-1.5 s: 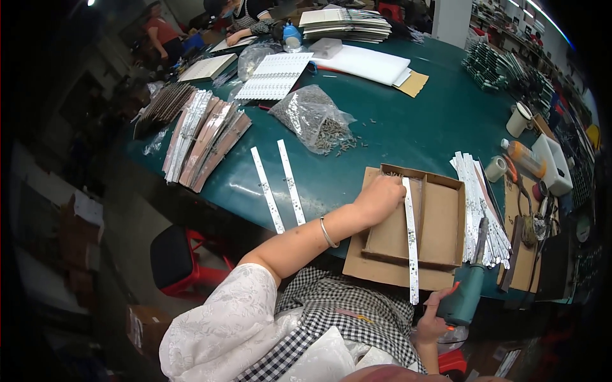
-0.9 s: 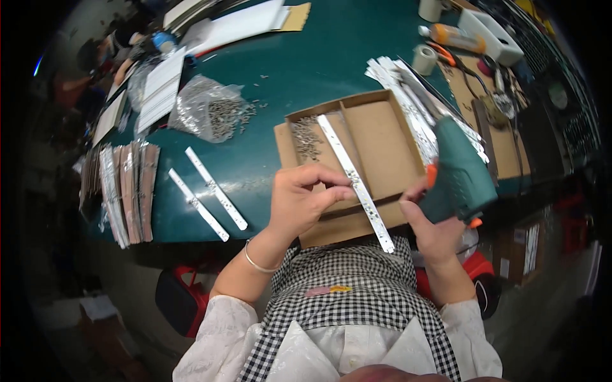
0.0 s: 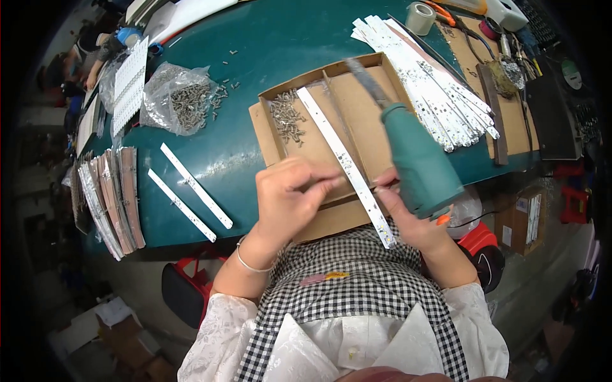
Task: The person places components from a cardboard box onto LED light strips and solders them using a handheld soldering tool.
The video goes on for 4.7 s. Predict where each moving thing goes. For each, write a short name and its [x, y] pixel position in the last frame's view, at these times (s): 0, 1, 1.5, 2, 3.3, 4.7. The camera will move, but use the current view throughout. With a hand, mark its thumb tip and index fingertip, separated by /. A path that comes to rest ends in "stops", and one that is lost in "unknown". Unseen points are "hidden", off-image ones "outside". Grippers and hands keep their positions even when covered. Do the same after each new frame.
green soldering gun: [417, 158] [401, 150] [398, 150] [394, 153] [391, 145] [406, 151]
small cylindrical component: [340, 179] [335, 160] [335, 160] [334, 160] hidden [339, 161]
left hand: [338, 183]/[338, 175] [329, 161]/[329, 157] [329, 160]/[330, 159] [324, 162]/[330, 158] [327, 159]/[333, 159] [336, 160]/[334, 160]

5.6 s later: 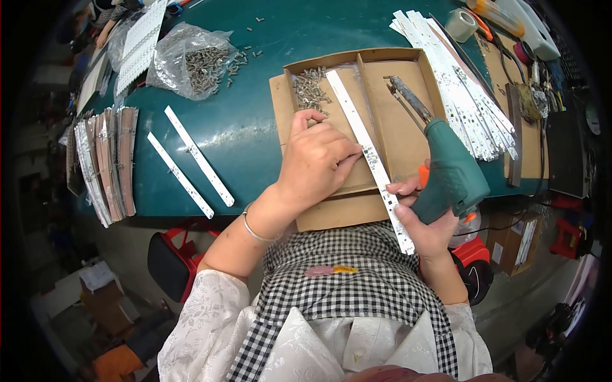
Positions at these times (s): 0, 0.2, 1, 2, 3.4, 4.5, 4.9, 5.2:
green soldering gun: [451, 167] [488, 181] [469, 193] [506, 186] [501, 109] [513, 112] [514, 187] [456, 198]
white LED strip: [373, 159] [373, 156] [373, 156] [373, 156] [195, 168] [187, 161] stops
white LED strip: hidden hidden hidden hidden hidden hidden [405, 135] [373, 152]
left hand: [356, 152]/[356, 152] [356, 150]/[355, 149] [352, 146]/[355, 148] [351, 148]/[356, 148] [232, 198]/[235, 179] [214, 183]/[220, 173] [317, 115]/[318, 109] [326, 109]/[326, 106]
right hand: [398, 208]/[425, 158] [438, 217]/[458, 169] [446, 245]/[451, 204] [474, 236]/[480, 188] [485, 131]/[513, 115] [490, 140]/[507, 126] [450, 216]/[491, 176] [405, 231]/[433, 198]

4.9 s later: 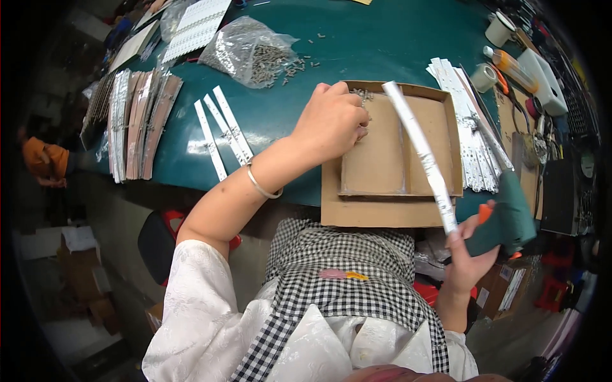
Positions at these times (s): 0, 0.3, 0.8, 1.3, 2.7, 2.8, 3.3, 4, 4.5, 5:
green soldering gun: [510, 210] [461, 218] [484, 200] [454, 147] [455, 159] [458, 165] [445, 172] [465, 185] [469, 214] [471, 212]
white LED strip: [427, 158] [399, 168] [398, 174] [399, 173] [397, 173] [396, 174] [394, 175] [396, 175] stops
left hand: [359, 128]/[361, 123] [365, 126]/[365, 124] [370, 143]/[374, 136] [396, 183]/[396, 167] [391, 176]/[393, 168] [387, 168]/[389, 160] [380, 162]/[385, 155] [382, 164]/[385, 159] [383, 164]/[385, 161] unknown
right hand: [454, 230]/[491, 201] [413, 241]/[441, 215] [442, 218]/[464, 197] [413, 184]/[437, 156] [412, 186]/[430, 169] [416, 190]/[431, 177] [415, 199]/[428, 182] [428, 213]/[445, 185] [449, 253]/[457, 220] [452, 251]/[454, 222]

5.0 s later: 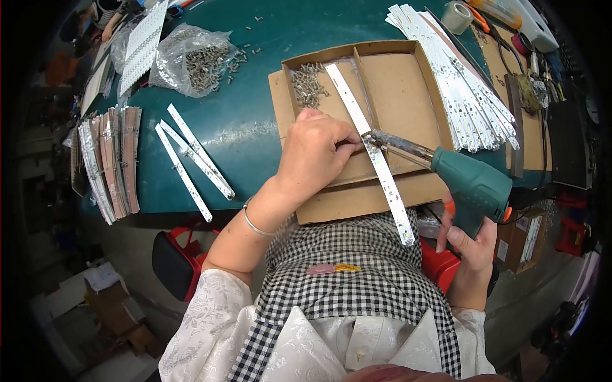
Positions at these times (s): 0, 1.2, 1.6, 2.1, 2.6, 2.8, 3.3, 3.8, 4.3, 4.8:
green soldering gun: [469, 181] [490, 176] [530, 175] [510, 119] [469, 95] [468, 94] [526, 145] [474, 176] [455, 168] [468, 160]
white LED strip: [375, 150] [375, 150] [374, 151] [374, 150] [247, 147] [174, 162] [188, 166] stops
white LED strip: hidden hidden hidden hidden hidden hidden [457, 64] [384, 140] [380, 149] [379, 151]
right hand: [451, 232]/[451, 194] [465, 225]/[468, 178] [499, 227]/[500, 167] [473, 144]/[494, 132] [465, 125]/[485, 98] [459, 126]/[478, 97] [488, 153]/[515, 132] [417, 217]/[447, 182] [408, 204]/[435, 173] [423, 191]/[449, 157]

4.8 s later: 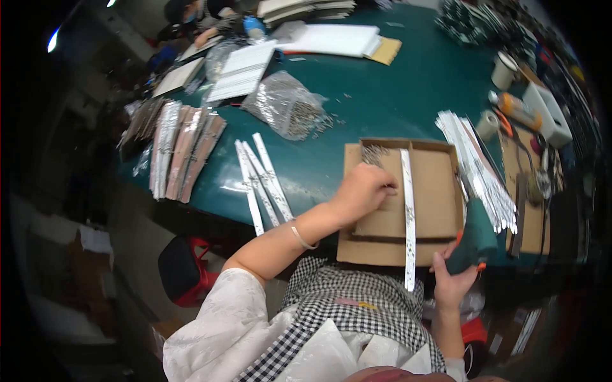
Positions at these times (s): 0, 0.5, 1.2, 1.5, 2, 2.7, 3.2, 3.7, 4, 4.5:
green soldering gun: [473, 234] [467, 214] [474, 217] [478, 225] [465, 209] [452, 213] [450, 213] [485, 240] [475, 255] [478, 250]
left hand: [392, 193]/[394, 189] [405, 242]/[402, 233] [412, 245]/[414, 234] [414, 244]/[415, 238] [395, 213]/[404, 209] [394, 208]/[401, 203] stops
right hand: [435, 255]/[459, 231] [418, 244]/[437, 231] [421, 238]/[446, 212] [425, 245]/[452, 217] [429, 233]/[436, 228] [420, 242]/[431, 230] [419, 241]/[429, 232] [449, 271]/[467, 240] [449, 291]/[464, 260] [454, 284]/[461, 261]

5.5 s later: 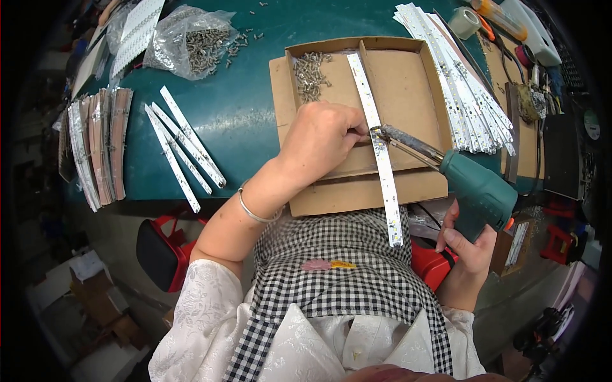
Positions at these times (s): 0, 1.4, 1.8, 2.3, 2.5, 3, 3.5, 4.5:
green soldering gun: [474, 185] [460, 95] [500, 103] [509, 160] [493, 167] [462, 160] [456, 169] [487, 166]
white LED strip: [379, 144] [374, 144] [233, 139] [178, 148] [181, 146] [183, 145] [174, 138] [174, 138]
white LED strip: hidden hidden hidden [408, 111] [393, 137] [375, 127] [366, 140] [367, 139]
left hand: [358, 132]/[364, 127] [383, 213]/[397, 199] [278, 211]/[284, 192] [204, 175]/[214, 163] [204, 174]/[215, 163] [200, 175]/[210, 162] [300, 131]/[298, 118] [311, 123]/[305, 114]
right hand: [449, 233]/[458, 197] [455, 118]/[479, 93] [479, 125]/[497, 113] [453, 187]/[483, 150] [435, 201]/[466, 161] [403, 193]/[436, 156] [401, 200]/[431, 164] [433, 190]/[464, 155]

